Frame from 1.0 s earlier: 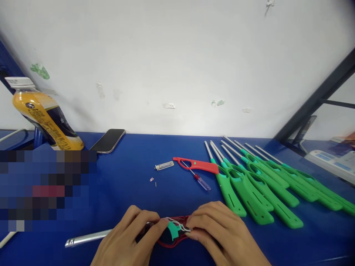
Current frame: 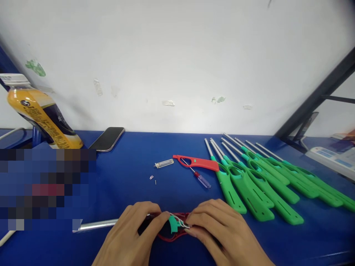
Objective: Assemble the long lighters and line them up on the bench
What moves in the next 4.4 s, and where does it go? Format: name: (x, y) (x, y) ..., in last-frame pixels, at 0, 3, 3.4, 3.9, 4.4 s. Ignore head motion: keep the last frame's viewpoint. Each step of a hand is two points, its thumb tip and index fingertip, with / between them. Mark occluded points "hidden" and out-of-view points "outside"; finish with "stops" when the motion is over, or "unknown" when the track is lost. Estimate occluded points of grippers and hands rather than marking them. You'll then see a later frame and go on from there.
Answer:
left hand: (145, 223)/(167, 214) (162, 241)/(170, 222) (163, 249)/(172, 228) (165, 235)/(169, 219) (165, 235)/(170, 220)
right hand: (191, 225)/(185, 227) (188, 228)/(185, 231) (191, 224)/(187, 232) stops

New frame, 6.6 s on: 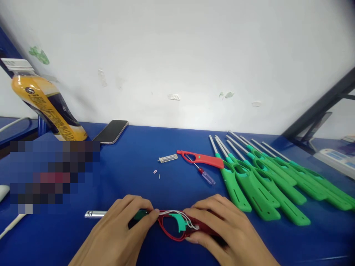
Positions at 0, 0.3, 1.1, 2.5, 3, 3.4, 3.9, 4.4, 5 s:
clear lighter fuel tank: (169, 158) (169, 158) (169, 158) (169, 158) (169, 158) (165, 159) (189, 172) (220, 174) (195, 177)
small white valve lever: (155, 171) (155, 171) (155, 171) (155, 171) (155, 171) (155, 171) hidden hidden (182, 173)
left hand: (139, 219)/(161, 216) (152, 218)/(158, 221) (150, 217)/(170, 213) (152, 211)/(166, 214) (149, 217)/(167, 215) unknown
right hand: (190, 229)/(184, 215) (188, 230)/(181, 214) (191, 230)/(177, 218) (190, 231)/(177, 219) (199, 219)/(188, 209) (175, 163)/(162, 155) (207, 173)/(187, 172) (218, 180)/(206, 168) (194, 189)/(184, 171)

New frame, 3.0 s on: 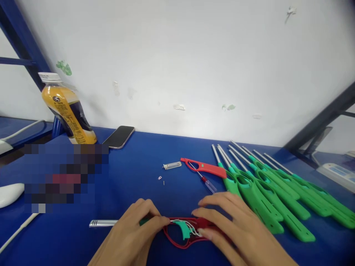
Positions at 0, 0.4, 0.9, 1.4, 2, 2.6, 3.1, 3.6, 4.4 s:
open red lighter body with metal barrel: (181, 223) (182, 224) (182, 224) (182, 224) (182, 224) (182, 224) (182, 224) (182, 224) (188, 221)
clear lighter fuel tank: (172, 166) (169, 166) (195, 180) (225, 182) (202, 183) hidden hidden (201, 190) (207, 234)
small white valve lever: (160, 178) (160, 178) hidden hidden (192, 178) (188, 177) (188, 181) (187, 185) (197, 243)
right hand: (203, 226)/(193, 216) (179, 170)/(167, 161) (211, 181)/(192, 179) (222, 187)/(211, 176) (201, 195)/(192, 177) unknown

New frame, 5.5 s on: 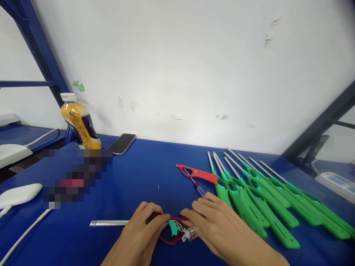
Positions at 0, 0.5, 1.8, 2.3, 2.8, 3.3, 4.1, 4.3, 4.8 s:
open red lighter body with metal barrel: (176, 224) (177, 225) (179, 237) (179, 238) (179, 237) (178, 238) (178, 242) (178, 241) (179, 244)
left hand: (162, 218)/(173, 218) (163, 220)/(175, 215) (173, 223)/(183, 227) (174, 226)/(181, 229) (173, 223)/(182, 228) (172, 226)/(181, 229) (169, 230)/(182, 229) (173, 227)/(182, 226) (173, 231)/(182, 230)
right hand: (193, 215)/(184, 215) (191, 214)/(183, 217) (197, 228)/(188, 221) (196, 230)/(186, 221) (197, 231)/(187, 223) (196, 232)/(187, 224) (198, 232)/(185, 221) (199, 232)/(187, 221) (204, 231)/(189, 222)

